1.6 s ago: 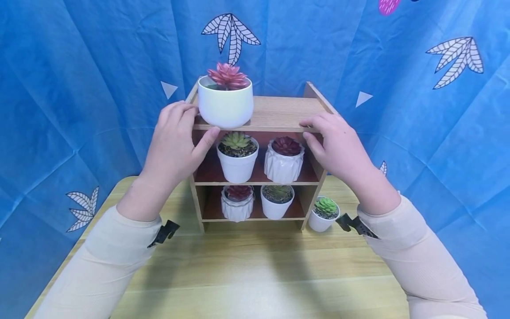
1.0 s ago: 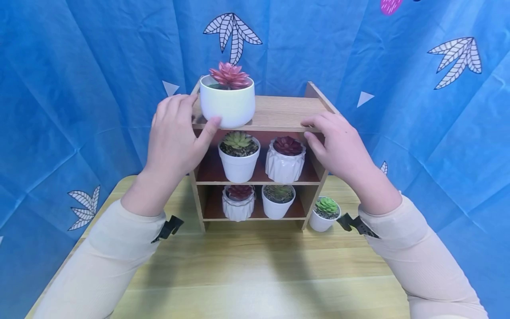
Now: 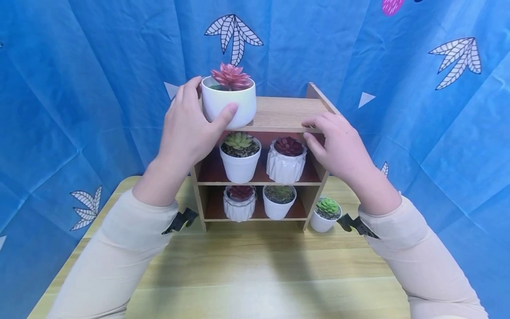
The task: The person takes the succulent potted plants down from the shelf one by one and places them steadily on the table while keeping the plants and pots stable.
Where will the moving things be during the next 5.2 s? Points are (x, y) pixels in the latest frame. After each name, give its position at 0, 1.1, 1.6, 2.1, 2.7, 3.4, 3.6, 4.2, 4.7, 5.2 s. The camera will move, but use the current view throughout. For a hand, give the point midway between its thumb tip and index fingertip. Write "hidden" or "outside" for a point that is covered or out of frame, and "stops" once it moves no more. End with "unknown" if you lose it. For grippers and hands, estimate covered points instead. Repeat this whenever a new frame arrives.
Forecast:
pink succulent in smooth round white pot: (229, 100) (229, 99) (226, 101) (218, 103) (208, 114) (200, 129) (200, 135) (195, 152) (193, 166) (184, 176)
left hand: (213, 89) (217, 91) (214, 93) (205, 96) (194, 107) (187, 122) (186, 129) (183, 148) (182, 164) (173, 174)

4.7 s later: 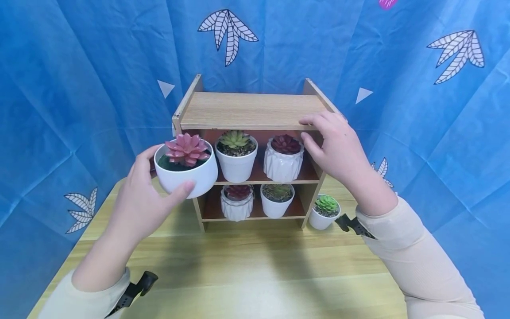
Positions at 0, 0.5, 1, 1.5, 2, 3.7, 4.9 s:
pink succulent in smooth round white pot: (186, 166) (176, 177) (173, 185) (167, 188) (160, 189) (172, 202) (177, 212)
left hand: (173, 163) (164, 175) (161, 183) (154, 189) (147, 189) (162, 202) (168, 211)

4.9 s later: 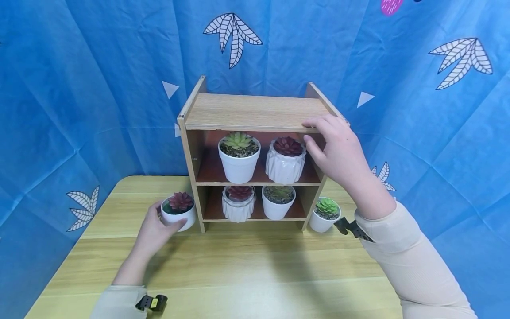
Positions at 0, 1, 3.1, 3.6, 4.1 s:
pink succulent in smooth round white pot: (178, 212) (180, 216) (181, 220) stops
left hand: (169, 211) (172, 215) (171, 221) (171, 220) (168, 216)

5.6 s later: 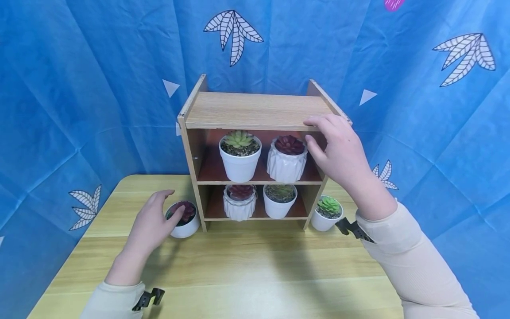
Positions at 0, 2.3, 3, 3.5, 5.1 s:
left hand: (174, 200) (188, 168) (200, 154) (209, 139) (224, 127)

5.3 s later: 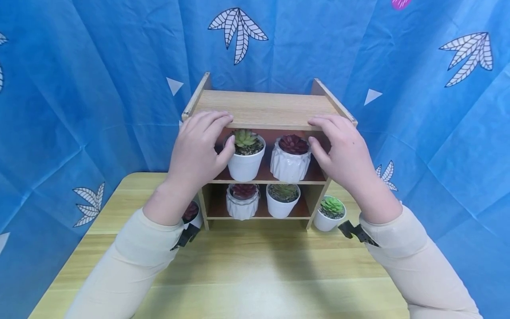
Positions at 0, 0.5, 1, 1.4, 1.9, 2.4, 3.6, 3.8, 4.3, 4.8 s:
right hand: (307, 129) (308, 128) (310, 133) (311, 140) (309, 146) (304, 150) (293, 145) stops

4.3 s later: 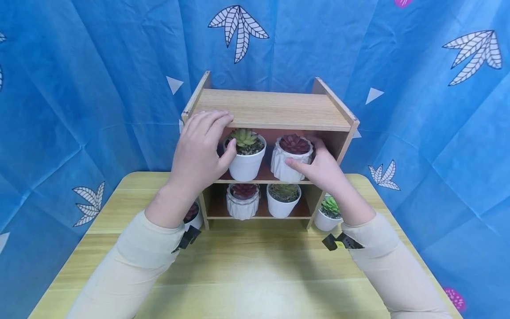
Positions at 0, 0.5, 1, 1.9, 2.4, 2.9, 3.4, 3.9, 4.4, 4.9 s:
dark red succulent in ribbed white pot: (292, 158) (292, 157) (293, 158) (292, 162) (295, 168) (300, 172) (310, 175) (320, 179) (329, 181) (336, 183)
right hand: (293, 147) (293, 148) (294, 148) (294, 153) (296, 159) (302, 164) (312, 167) (322, 170) (331, 172) (338, 175)

